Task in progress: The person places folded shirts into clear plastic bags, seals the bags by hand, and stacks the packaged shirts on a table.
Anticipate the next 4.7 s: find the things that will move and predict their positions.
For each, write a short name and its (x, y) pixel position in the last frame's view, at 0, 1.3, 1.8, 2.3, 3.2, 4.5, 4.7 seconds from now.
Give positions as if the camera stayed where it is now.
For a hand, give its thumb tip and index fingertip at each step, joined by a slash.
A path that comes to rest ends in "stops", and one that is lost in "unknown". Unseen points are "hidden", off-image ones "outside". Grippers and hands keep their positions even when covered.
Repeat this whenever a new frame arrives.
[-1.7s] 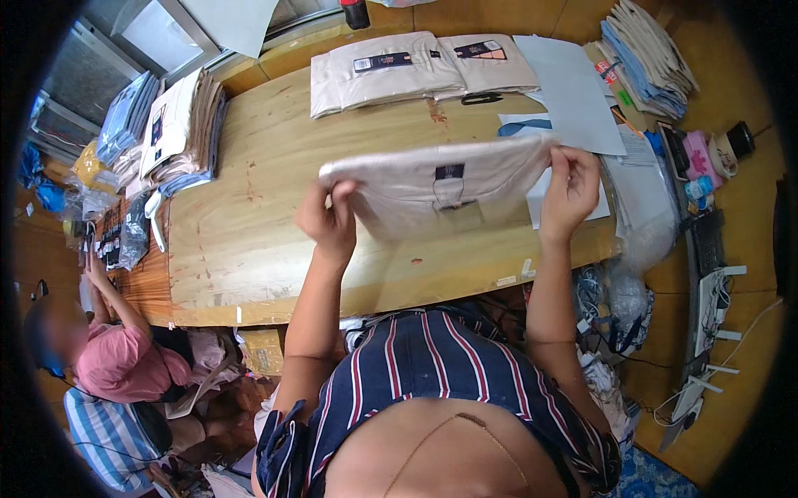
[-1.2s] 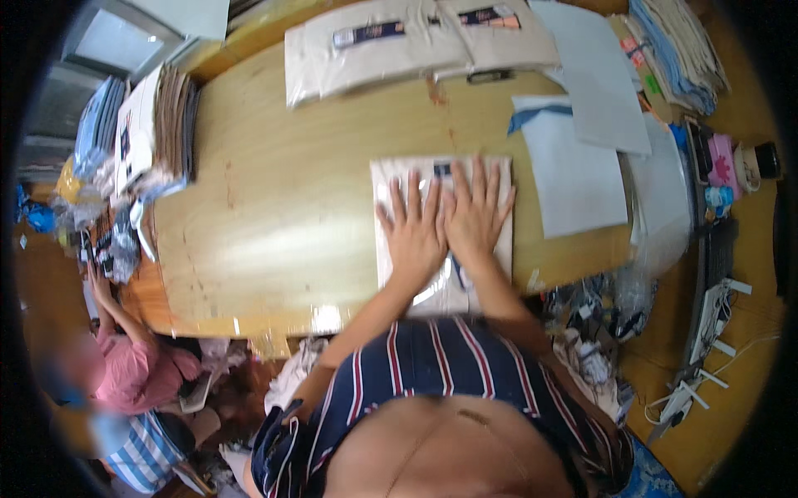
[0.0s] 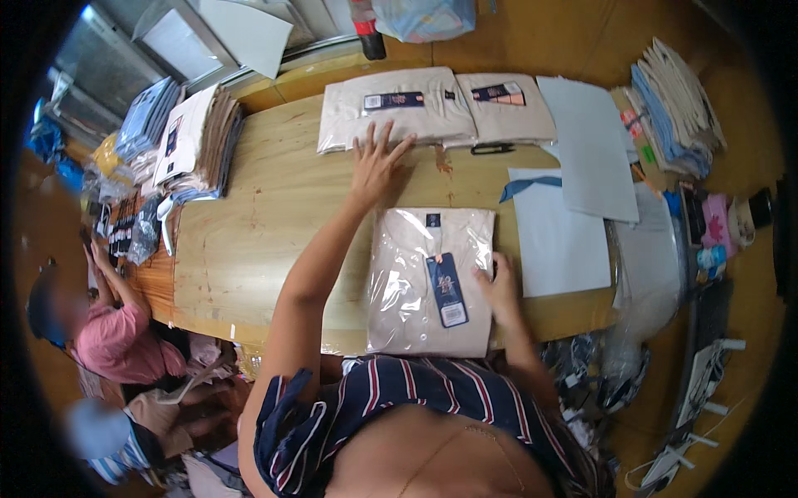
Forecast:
cream shirt in clear plastic bag: (431, 281) (516, 102) stops
folded cream shirt with navy tag: (185, 132) (185, 137) (190, 140) (189, 134) (183, 138) (424, 293) (435, 305)
left hand: (399, 160)/(412, 135) (174, 177)/(169, 185) (178, 173)/(170, 173) (181, 170)/(172, 170) (165, 172)/(160, 164) (430, 332)/(429, 301) (447, 335)/(449, 302)
right hand: (475, 270)/(488, 255) (204, 153)/(210, 154) (211, 143)/(218, 146) (214, 134)/(217, 135) (221, 134)/(225, 112) (653, 306)/(658, 301) (649, 333)/(655, 328)

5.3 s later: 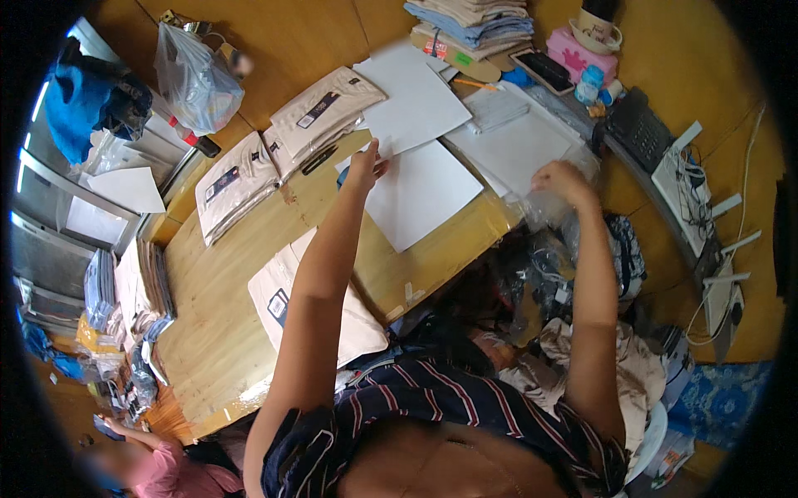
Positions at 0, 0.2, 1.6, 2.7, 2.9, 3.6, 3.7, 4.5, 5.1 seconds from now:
clear plastic bag: (542, 168) (538, 158) (530, 151) (398, 203) (397, 211) (401, 212) (402, 214) (401, 214) (410, 224)
white backing sheet: (521, 147) (521, 147) (512, 139) (363, 190) (362, 190) (365, 189) (365, 190) (365, 191) hidden
left hand: (378, 141)/(371, 148) (395, 116)/(394, 119) (306, 246)/(297, 233) (349, 221)/(326, 207) (368, 200)/(356, 180) (443, 242)/(444, 207) (440, 235)/(443, 206) (435, 229)/(438, 202) unknown
right hand: (535, 188)/(539, 185) (465, 215)/(454, 183) (493, 175)/(503, 154) (459, 230)/(453, 210) (477, 213)/(471, 205) (469, 204)/(464, 200) (467, 203)/(464, 201) (441, 245)/(436, 222) (465, 254)/(465, 251)

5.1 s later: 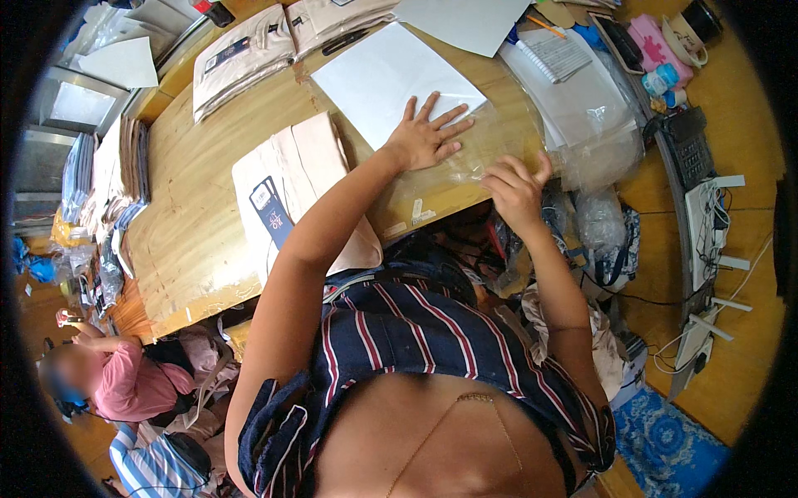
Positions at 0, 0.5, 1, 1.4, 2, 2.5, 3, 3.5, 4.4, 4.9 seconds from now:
clear plastic bag: (436, 134) (439, 137) (440, 140) (456, 155) (450, 161) (457, 182) (475, 187) (232, 169) (272, 202) (177, 128)
white backing sheet: hidden hidden (402, 94) (412, 102) (430, 118) (459, 174) (458, 192) (483, 38) (292, 12) (292, 12)
right hand: (488, 185)/(489, 182) (487, 186)/(484, 175) (486, 195)/(485, 190) (504, 227)/(510, 211) (478, 240)/(477, 240) (500, 245)/(500, 233) (524, 238)/(531, 224) (545, 79)/(562, 94) (329, 132)/(333, 127) (254, 36)/(224, 54)

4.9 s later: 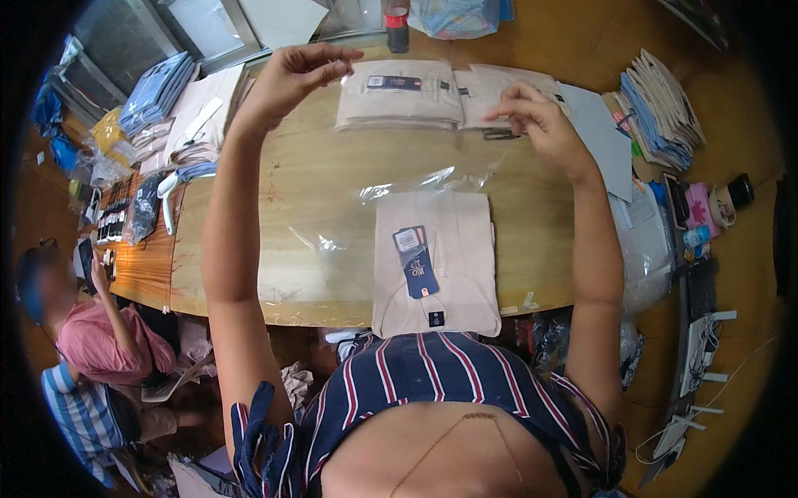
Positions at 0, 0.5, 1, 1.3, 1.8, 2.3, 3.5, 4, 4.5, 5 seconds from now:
folded cream shirt with navy tag: (435, 263) (435, 263) (435, 263) (435, 263) (435, 263) (435, 263) (425, 272) (483, 204) (474, 218) (476, 218)
clear plastic bag: (405, 143) (431, 55) (428, 121) (427, 158) (427, 164) (432, 238) (432, 264) (480, 214) (470, 231) (474, 222)
left hand: (345, 69)/(355, 56) (293, 23)/(241, 24) (371, 183)/(373, 175) (373, 194)/(371, 189) (369, 208)/(370, 204) (370, 323)/(367, 320) (457, 204)/(454, 190) (422, 247)/(419, 242) (413, 283)/(413, 273) (413, 242)/(409, 248)
right hand: (516, 122)/(492, 119) (594, 45)/(592, 29) (480, 178)/(477, 175) (483, 185)/(483, 185) (486, 202)/(491, 199) (498, 317)/(500, 313) (488, 275)/(482, 266) (534, 261)/(532, 252) (511, 296)/(512, 290) (537, 279)/(533, 258)

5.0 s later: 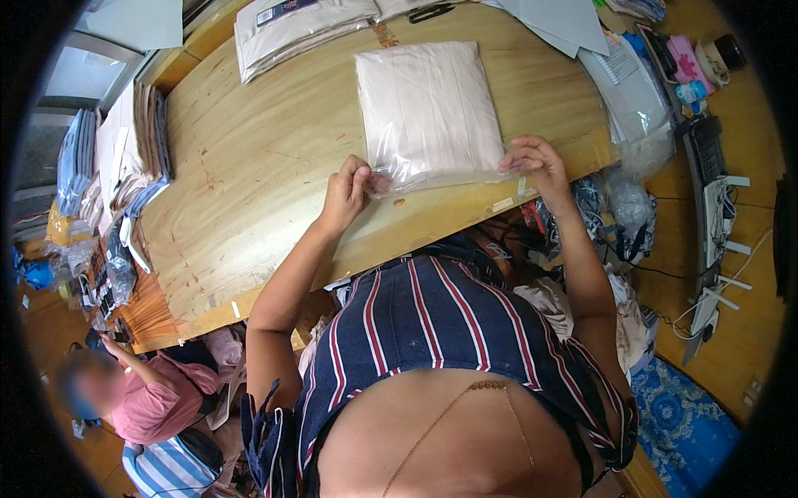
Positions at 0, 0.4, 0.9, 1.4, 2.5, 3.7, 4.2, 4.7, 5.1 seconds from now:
folded cream shirt with navy tag: (429, 112) (429, 114) (424, 97) (426, 92) (446, 159) (432, 154) (444, 142) outside outside
clear plastic bag: (429, 117) (429, 116) (423, 97) (422, 93) (444, 163) (431, 154) (444, 141) outside outside
left hand: (367, 164)/(367, 171) (361, 152)/(366, 163) (368, 118)/(368, 133) (362, 121)/(358, 116) (377, 129)/(346, 125) (421, 144)/(398, 116) (359, 125)/(316, 109) (211, 238)/(176, 236) (126, 225)/(125, 225)
right hand: (526, 164)/(515, 139) (511, 136)/(507, 137) (491, 97)/(497, 102) (506, 98)/(492, 83) (480, 70)/(483, 47) (432, 117)/(437, 82) (496, 122)/(501, 101) outside (191, 83)/(197, 82)

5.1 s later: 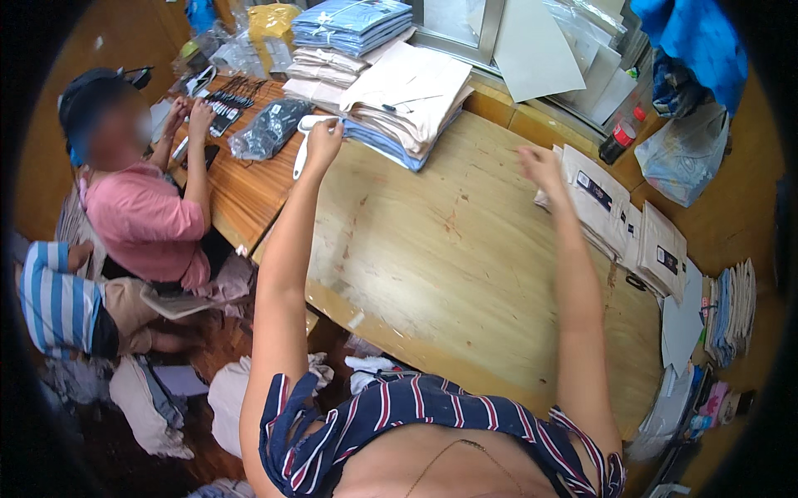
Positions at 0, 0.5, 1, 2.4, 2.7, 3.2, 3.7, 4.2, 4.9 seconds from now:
folded cream shirt with hang tag: (409, 87) (419, 85) (417, 81) (556, 364) stops
navy hang tag with white back: hidden hidden hidden (545, 372) (545, 361) (548, 363) (561, 356) (562, 354) (566, 372)
left hand: (342, 123)/(336, 120) (379, 99)/(363, 96) (385, 89)/(369, 78) (548, 377)/(551, 350) (545, 371)/(549, 344) (548, 353)/(546, 324) (556, 343)/(552, 315) (568, 378)/(566, 353) (570, 373)/(578, 377)
right hand: (521, 151)/(518, 152) (453, 119)/(451, 120) (453, 109)/(450, 108) (567, 364)/(572, 343) (562, 352)/(573, 331) (556, 352)/(571, 322) (574, 345)/(579, 324) (586, 346)/(590, 326) (578, 364)/(586, 336)

